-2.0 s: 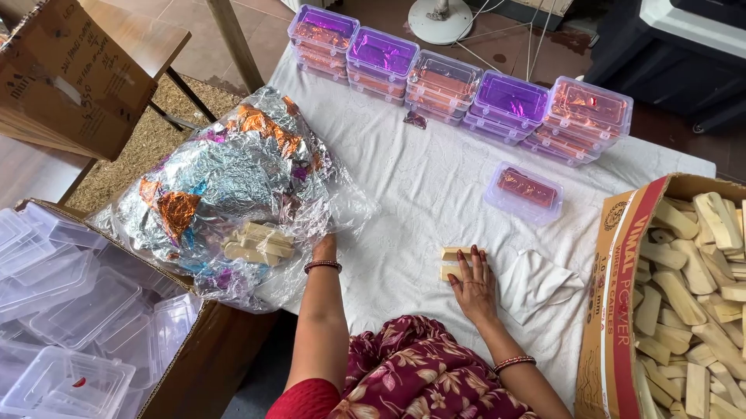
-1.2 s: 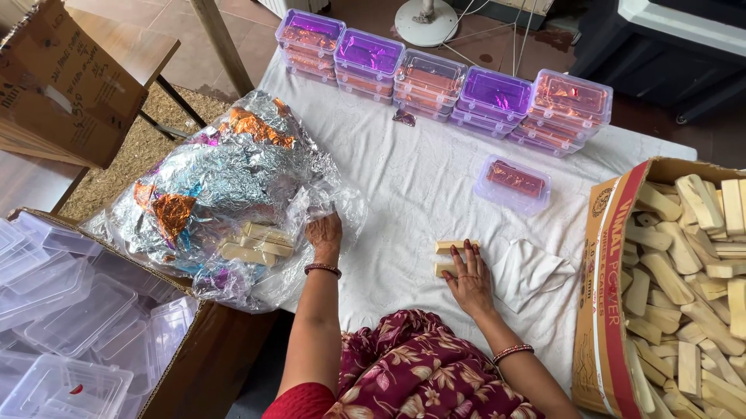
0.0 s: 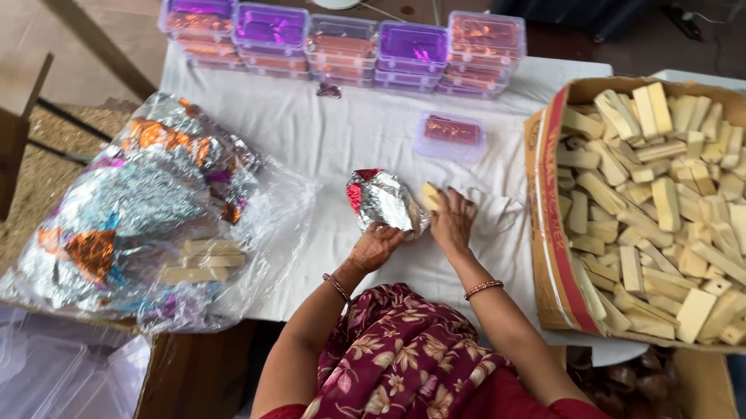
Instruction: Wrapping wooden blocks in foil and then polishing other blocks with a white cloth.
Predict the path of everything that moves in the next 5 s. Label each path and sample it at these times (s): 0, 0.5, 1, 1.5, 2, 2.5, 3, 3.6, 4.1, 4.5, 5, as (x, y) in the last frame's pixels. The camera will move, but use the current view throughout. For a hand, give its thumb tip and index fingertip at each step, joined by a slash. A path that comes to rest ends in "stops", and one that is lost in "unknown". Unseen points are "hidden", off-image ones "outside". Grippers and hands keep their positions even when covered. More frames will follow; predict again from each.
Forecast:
red and silver foil sheet: (380, 200) (401, 203) (398, 198) (400, 197) (398, 196) (401, 196) (405, 200) (406, 207) (412, 201) stops
pair of wooden blocks: (430, 198) (443, 211) (443, 207) (443, 215) (441, 206) (444, 197) (450, 203) (420, 221) stops
left hand: (392, 243)/(405, 231) (396, 229)/(392, 216) (395, 238)/(384, 201) (397, 239)/(387, 199) (396, 238)/(388, 198) (398, 239)/(390, 199) (396, 241)/(390, 202) (384, 232)/(377, 197) (380, 214)/(381, 199) (390, 197)/(399, 181) (396, 206)/(390, 166)
right hand: (431, 217)/(437, 194) (416, 245)/(421, 244) (447, 221)/(456, 206) (439, 240)/(449, 224) (437, 228)/(442, 219) (445, 213)/(452, 204) (445, 222)/(462, 203) (419, 233)/(429, 212) (414, 230)/(420, 207) (415, 196)/(418, 183) (419, 189)/(426, 170)

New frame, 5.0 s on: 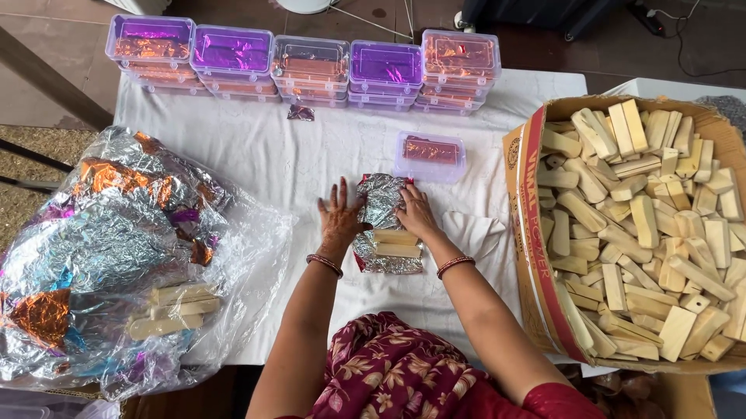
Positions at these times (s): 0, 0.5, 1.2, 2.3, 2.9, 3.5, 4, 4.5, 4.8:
left hand: (373, 231)/(365, 189) (371, 220)/(354, 191) (371, 258)/(365, 223) (389, 255)/(390, 234) (388, 239)/(385, 234) (383, 232)/(383, 226) (354, 232)/(359, 215) (362, 237)/(363, 226) (363, 235)/(366, 222)
right hand: (397, 210)/(403, 189) (405, 220)/(415, 201) (399, 254)/(397, 233) (414, 257)/(419, 253) (419, 236)/(427, 232) (413, 242)/(400, 235) (405, 240)/(395, 224) (402, 246)/(395, 230) (402, 249)/(395, 232)

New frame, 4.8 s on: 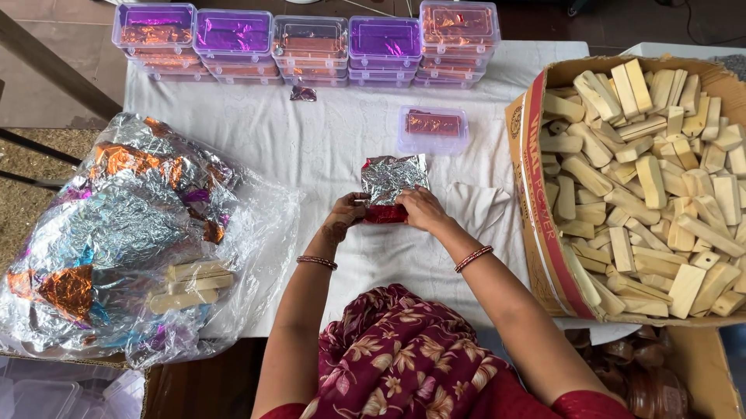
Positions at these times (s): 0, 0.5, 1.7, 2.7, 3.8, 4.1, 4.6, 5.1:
left hand: (367, 211)/(369, 199) (375, 213)/(372, 211) (377, 205)/(374, 201) (385, 216)/(387, 204) (389, 206)/(387, 194) (392, 199)/(383, 176) (389, 199)/(388, 196) (384, 197)/(389, 195)
right hand: (405, 222)/(397, 206) (406, 223)/(399, 205) (409, 220)/(399, 207) (413, 212)/(400, 207) (406, 214)/(397, 194) (395, 210)/(400, 193) (396, 204)/(394, 186) (402, 181)/(402, 174)

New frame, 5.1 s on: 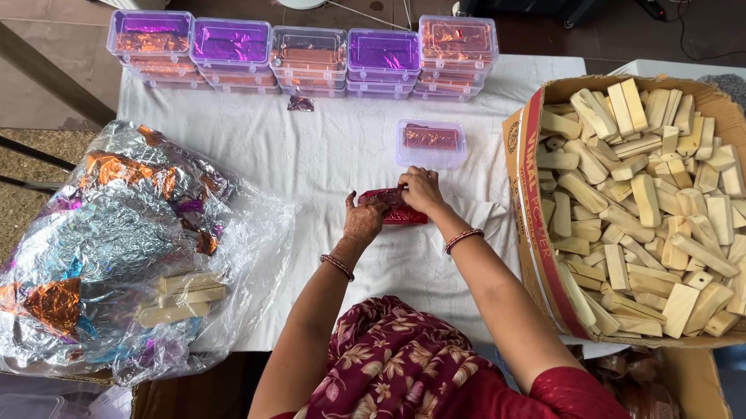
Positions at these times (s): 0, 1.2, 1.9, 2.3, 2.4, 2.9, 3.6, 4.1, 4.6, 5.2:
red and silver foil sheet: (393, 207) (385, 215) (394, 221) (403, 224) (401, 221) (397, 215) (413, 199) (440, 152) (437, 143) (431, 149)
left hand: (382, 210)/(387, 207) (375, 215)/(366, 193) (384, 228)/(385, 211) (388, 225)/(388, 215) (387, 220)/(388, 213) (388, 206)/(388, 203) (403, 166)/(398, 162) (414, 124)/(410, 124) (422, 145)/(420, 143) (422, 166)/(420, 154)
right hand: (401, 194)/(401, 187) (404, 219)/(395, 210) (406, 222)/(400, 214) (405, 221)/(405, 217) (404, 216)/(405, 214) (410, 220)/(405, 205) (424, 213)/(421, 194) (456, 171)/(452, 153) (451, 151)/(437, 133) (444, 151)/(429, 139)

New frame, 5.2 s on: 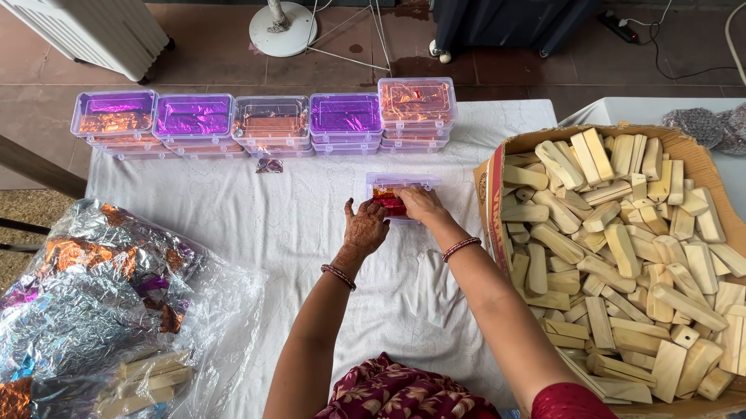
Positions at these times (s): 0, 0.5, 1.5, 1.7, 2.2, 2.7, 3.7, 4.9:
left hand: (386, 223)/(384, 210) (386, 224)/(384, 211) (388, 220)/(382, 190) (391, 203)/(375, 180) (379, 182)/(365, 173) (396, 208)/(379, 203) (391, 226)/(383, 207) (388, 222)/(380, 203)
right hand: (410, 203)/(395, 192) (413, 206)/(397, 193) (444, 216)/(444, 212) (437, 214)/(442, 210) (432, 220)/(436, 209) (421, 221)/(428, 212) (435, 216)/(442, 206) (432, 196)/(443, 195)

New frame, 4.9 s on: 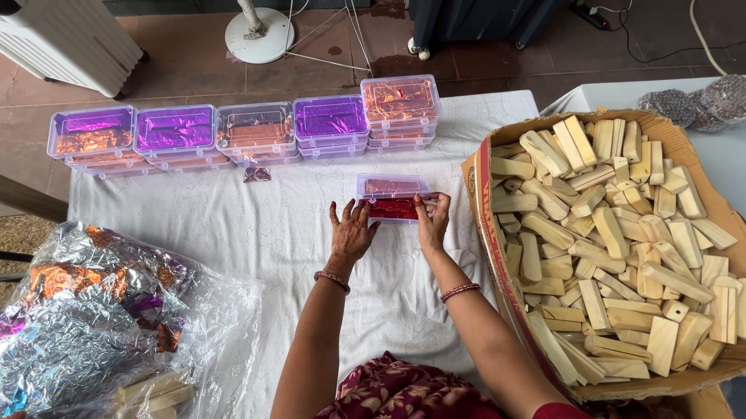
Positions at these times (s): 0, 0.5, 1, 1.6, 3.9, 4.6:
red and silver foil sheet: (394, 208) (388, 209) (372, 201) (312, 120) (340, 135) (340, 135)
clear plastic lidded box: (393, 198) (387, 201) (370, 193) (309, 112) (339, 132) (339, 132)
pair of pale wooden blocks: hidden hidden hidden hidden (539, 242) (391, 264)
left hand: (376, 223)/(367, 205) (371, 228)/(362, 212) (362, 225)/(350, 202) (307, 148)/(290, 128) outside (371, 312)/(373, 264)
right hand: (417, 195)/(428, 193) (410, 217)/(421, 203) (393, 218)/(401, 199) (382, 223)/(396, 193) (523, 259)/(559, 225) (395, 273)/(407, 232)

